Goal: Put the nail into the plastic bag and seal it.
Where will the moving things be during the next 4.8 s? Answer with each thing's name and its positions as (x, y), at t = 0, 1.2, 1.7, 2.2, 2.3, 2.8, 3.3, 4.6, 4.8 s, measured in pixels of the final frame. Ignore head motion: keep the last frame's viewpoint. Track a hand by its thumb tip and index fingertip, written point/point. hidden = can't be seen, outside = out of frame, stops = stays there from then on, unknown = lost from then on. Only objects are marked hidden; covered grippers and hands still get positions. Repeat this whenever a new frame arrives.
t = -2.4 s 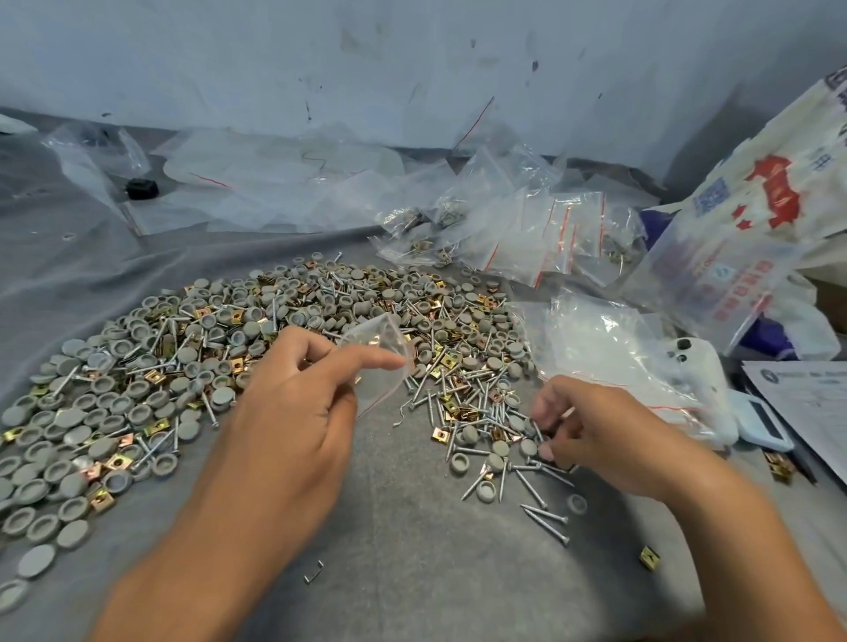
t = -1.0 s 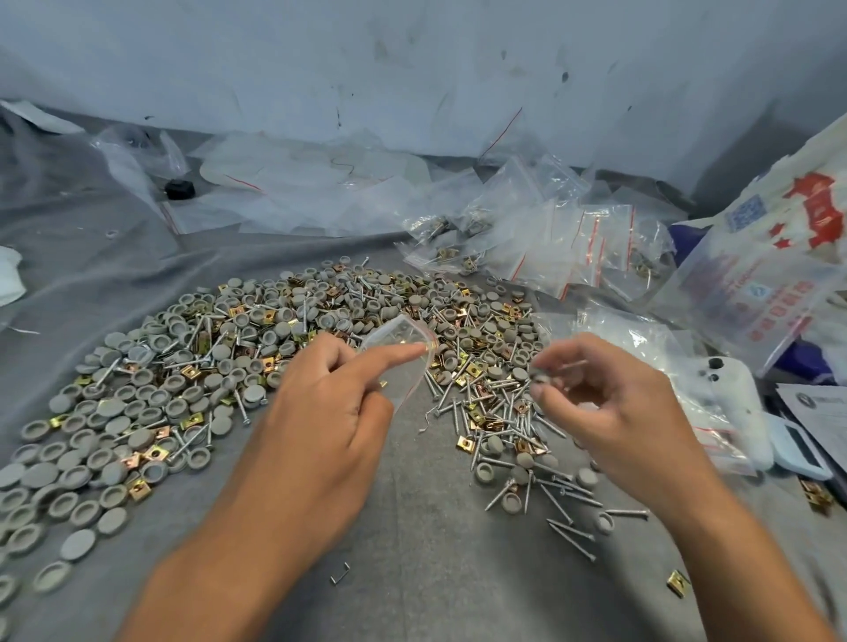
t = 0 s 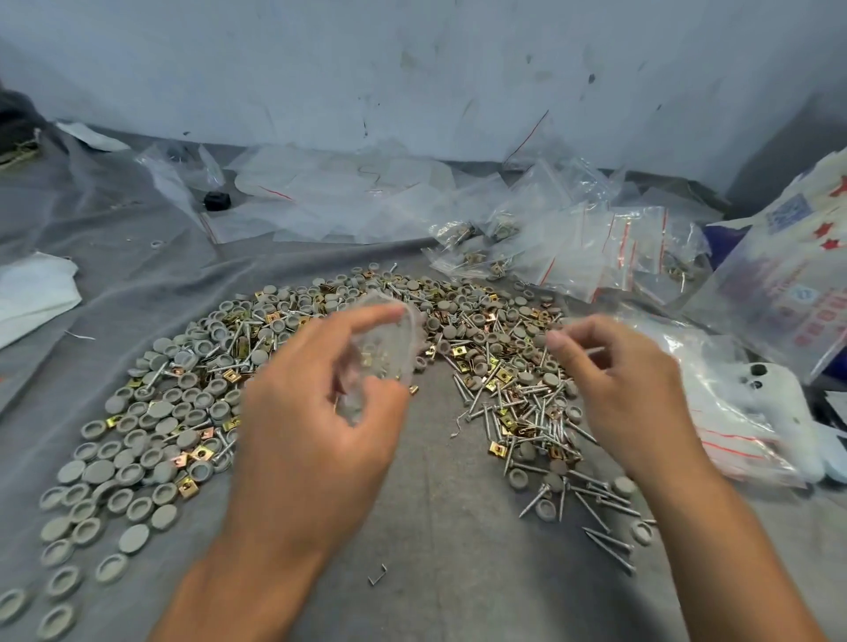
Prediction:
clear zip bag with red seal: (381, 355) (391, 390) (393, 390) (407, 396) (406, 401) (401, 408) (399, 394) stops
square brass clip: hidden (519, 411) (509, 389) (426, 362) (415, 360) hidden hidden hidden hidden
left hand: (384, 374)/(410, 307) (400, 413)/(419, 358) (406, 414)/(423, 362) (420, 424)/(431, 365) (422, 423)/(426, 384) (424, 421)/(431, 367) (419, 419)/(427, 360) stops
right hand: (544, 333)/(545, 348) (513, 408)/(514, 408) (508, 378)/(503, 391) (431, 359)/(420, 367) (421, 361)/(415, 366) (403, 371)/(410, 360) (438, 437)/(450, 426) (438, 356)/(444, 340) (508, 366)/(503, 353)

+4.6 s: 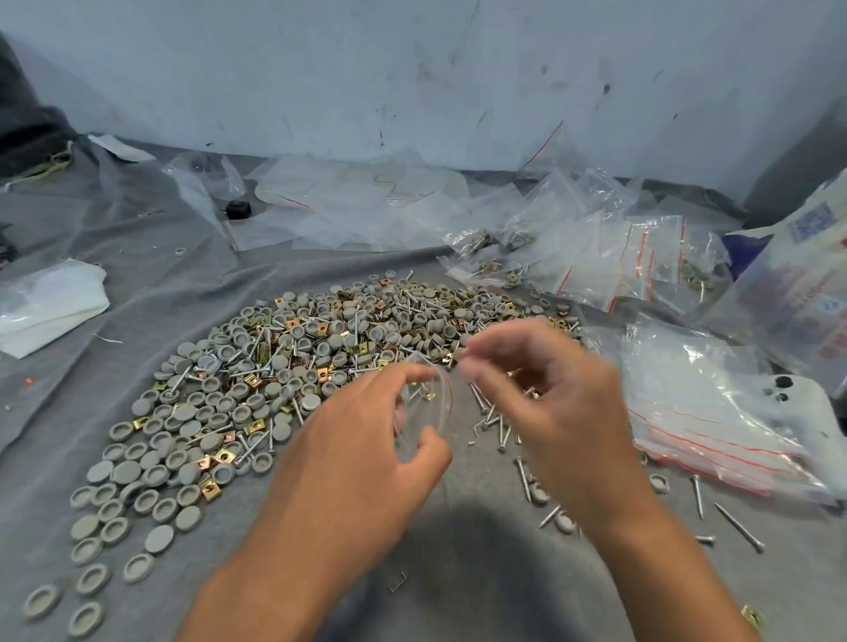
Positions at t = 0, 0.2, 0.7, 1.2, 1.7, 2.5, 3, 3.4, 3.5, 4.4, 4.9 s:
clear zip bag with red seal: (422, 404) (419, 405) (417, 402) (318, 361) (330, 373) (398, 392) (415, 399) (429, 435) (428, 435) (422, 409) (304, 346)
square brass clip: hidden hidden hidden hidden hidden hidden (536, 421) (426, 409) hidden hidden hidden
left hand: (445, 431)/(454, 373) (440, 432)/(449, 369) (440, 425)/(450, 363) (261, 338)/(306, 302) (307, 358)/(360, 332) (399, 401)/(433, 376) (425, 420)/(450, 383) (456, 448)/(451, 414) (456, 444)/(452, 415) (442, 433)/(457, 390) (247, 328)/(294, 306)
right hand: (461, 364)/(468, 348) (527, 375)/(522, 362) (512, 413)/(508, 399) (510, 435)/(518, 393) (530, 416)/(533, 395) (533, 409)/(527, 411) (542, 415)/(541, 416) (433, 404)/(430, 388) (430, 407)/(429, 380) (538, 474)/(544, 463) (535, 473)/(558, 471)

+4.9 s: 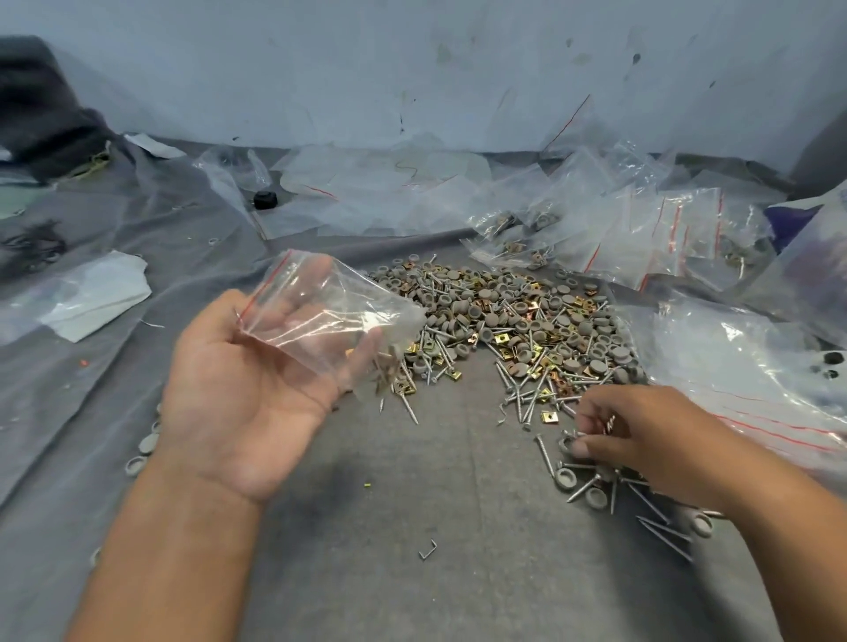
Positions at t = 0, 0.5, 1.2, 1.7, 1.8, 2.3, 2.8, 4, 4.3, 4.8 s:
clear zip bag with red seal: (333, 320) (458, 384) (479, 396) (460, 384) (461, 382) (450, 387) (447, 396) (455, 402) (446, 398) (446, 399)
silver nail: (577, 442) (577, 436) (576, 342) (472, 357) hidden hidden hidden hidden hidden hidden
silver nail: hidden hidden hidden hidden hidden (514, 401) (534, 402) (464, 415) hidden hidden
left hand: (280, 304)/(324, 281) (468, 401)/(493, 367) (492, 427)/(511, 373) (495, 409)/(496, 366) (488, 407)/(488, 359) (475, 408)/(478, 355) (480, 419)/(484, 363) (482, 428)/(479, 369) (473, 420)/(472, 363) (475, 420)/(472, 364)
right hand: (564, 449)/(587, 446) (560, 447)/(582, 438) (551, 355)/(568, 360) (461, 379)/(467, 360) (485, 346)/(491, 333) (508, 411)/(516, 391) (541, 415)/(535, 391) (485, 362)/(487, 359) (531, 381)/(544, 380) (518, 397)/(514, 390)

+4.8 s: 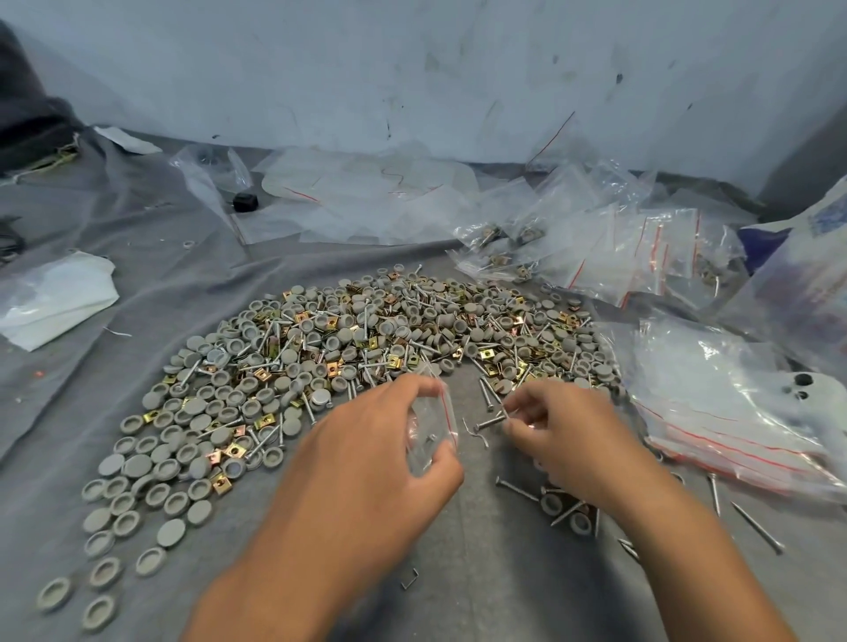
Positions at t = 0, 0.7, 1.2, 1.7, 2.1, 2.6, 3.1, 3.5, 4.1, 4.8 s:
clear zip bag with red seal: (431, 424) (431, 416) (433, 388) (414, 399) (415, 398) (407, 412) (421, 407) (441, 401) (442, 401) (436, 410)
silver nail: (508, 412) (434, 352) hidden hidden hidden hidden hidden hidden hidden hidden
left hand: (461, 448)/(459, 386) (455, 438)/(460, 380) (421, 405)/(418, 331) (432, 379)/(413, 346) (408, 368)/(407, 343) (442, 393)/(422, 353) (444, 399)/(403, 342) (418, 377)/(398, 359) (411, 384)/(389, 352) (431, 387)/(401, 336)
right hand: (503, 416)/(499, 408) (466, 365)/(453, 354) (471, 354)/(451, 321) (476, 350)/(465, 351) (467, 366)/(451, 353) (423, 382)/(424, 391) (438, 375)/(437, 384) (482, 364)/(461, 351) (459, 373)/(468, 346) (441, 387)/(470, 325)

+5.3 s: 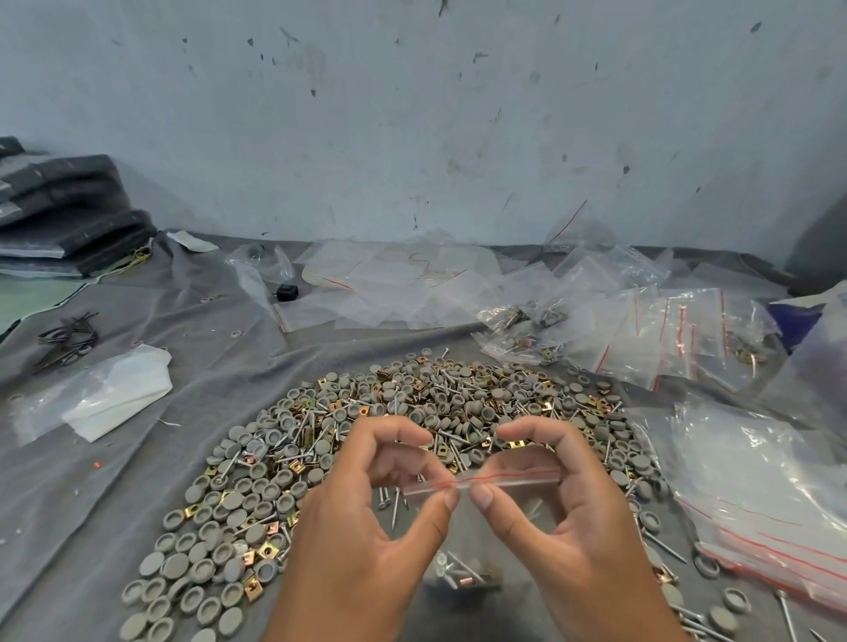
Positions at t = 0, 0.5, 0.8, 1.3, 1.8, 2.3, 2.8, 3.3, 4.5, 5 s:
clear zip bag with red seal: (474, 532) (469, 541) (473, 529) (472, 536) (474, 533) (472, 534) (470, 537) (499, 381) (526, 336) (526, 336)
clear zip bag with red seal: hidden hidden hidden hidden hidden hidden hidden hidden (772, 493) (789, 493)
left hand: (468, 506)/(441, 450) (473, 506)/(437, 455) (460, 504)/(429, 441) (468, 510)/(432, 459) (466, 500)/(437, 464) (471, 511)/(422, 486) (476, 518)/(425, 489) (378, 438)/(346, 408) (431, 467)/(411, 427) (442, 464)/(430, 429)
right hand: (474, 497)/(492, 437) (461, 509)/(486, 439) (478, 497)/(504, 436) (466, 502)/(496, 440) (486, 502)/(508, 445) (488, 516)/(511, 455) (478, 516)/(494, 456) (515, 297)/(522, 292) (768, 472)/(793, 493) (825, 440)/(825, 458)

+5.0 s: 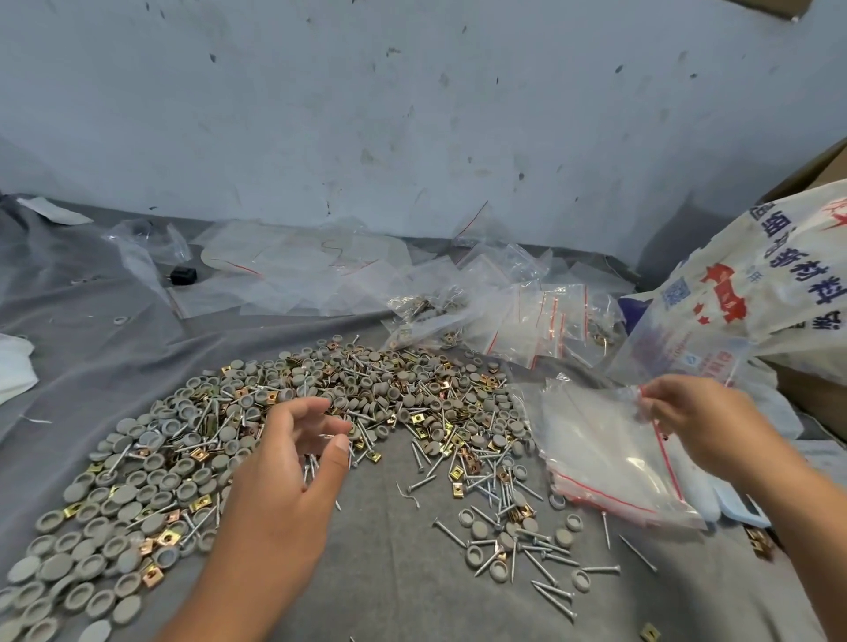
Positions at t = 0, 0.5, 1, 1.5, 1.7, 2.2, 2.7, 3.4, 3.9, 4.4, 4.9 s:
clear zip bag with red seal: (611, 439) (575, 429) (371, 418) (319, 451) (239, 387) (231, 407) (237, 411) (259, 420) (273, 438) (288, 435) (290, 434)
silver nail: hidden hidden hidden hidden hidden hidden hidden (360, 447) (338, 462) hidden hidden
silver nail: hidden hidden hidden hidden hidden hidden hidden (323, 536) (323, 536) (323, 536) (327, 515)
left hand: (346, 436)/(336, 406) (423, 427)/(419, 420) (378, 435)/(351, 420) (282, 413)/(283, 419) (171, 408)/(213, 383) (256, 443)/(256, 395) (268, 444)/(257, 392) (306, 472)/(303, 416) (342, 487)/(336, 440) (325, 469)/(308, 407) (320, 476)/(306, 415)
right hand: (635, 400)/(633, 412) (551, 359)/(543, 376) (339, 405)/(346, 406) (356, 449)/(367, 421) (393, 441)/(394, 435) (334, 451)/(347, 440) (325, 471)/(348, 427) (375, 444)/(371, 448) (343, 466)/(332, 450) (361, 509)/(365, 505) (334, 503)/(324, 490)

